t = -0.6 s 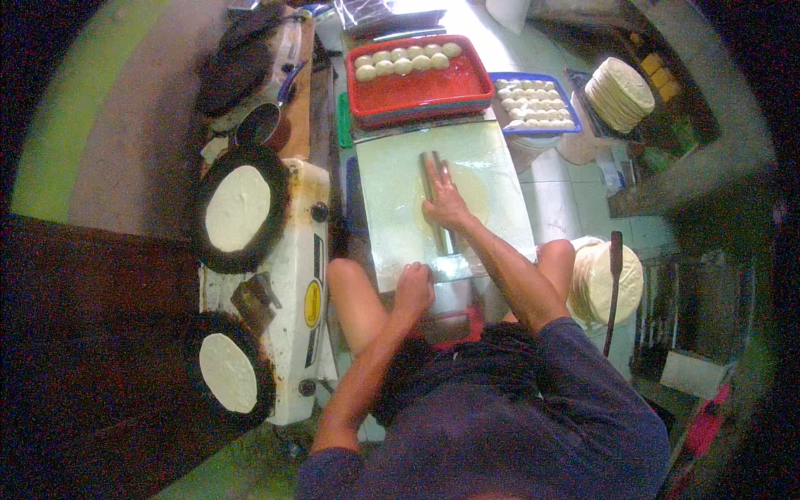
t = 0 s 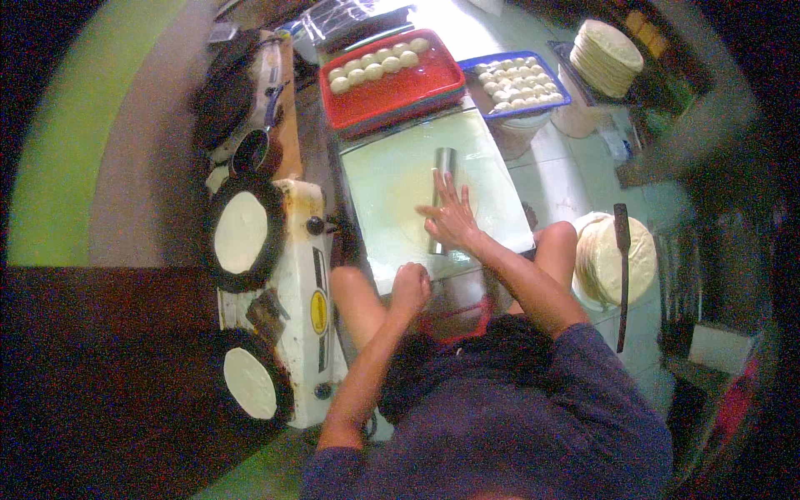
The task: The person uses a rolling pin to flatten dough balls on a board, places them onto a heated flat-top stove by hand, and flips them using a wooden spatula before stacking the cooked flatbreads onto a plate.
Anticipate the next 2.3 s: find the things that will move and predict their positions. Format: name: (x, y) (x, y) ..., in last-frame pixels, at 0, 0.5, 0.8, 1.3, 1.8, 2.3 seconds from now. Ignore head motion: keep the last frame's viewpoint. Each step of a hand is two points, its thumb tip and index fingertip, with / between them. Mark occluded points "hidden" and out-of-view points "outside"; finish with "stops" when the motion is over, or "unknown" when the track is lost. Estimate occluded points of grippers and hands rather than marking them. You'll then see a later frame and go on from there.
metal rolling pin: (442, 201) (421, 173) (408, 139) stops
long dark wooden spatula: (624, 278) (624, 278) (624, 278) (624, 278) (617, 249) (280, 313)
left hand: (423, 277)/(423, 276) (419, 277)/(419, 272) (435, 186)/(417, 170) (434, 178)/(403, 159) (379, 203)/(351, 185) (326, 325)/(318, 316)
right hand: (433, 220)/(419, 207) (410, 185)/(397, 165) (479, 158)/(482, 129) (625, 305)/(648, 296) (613, 285)/(623, 271) (309, 291)/(297, 290)

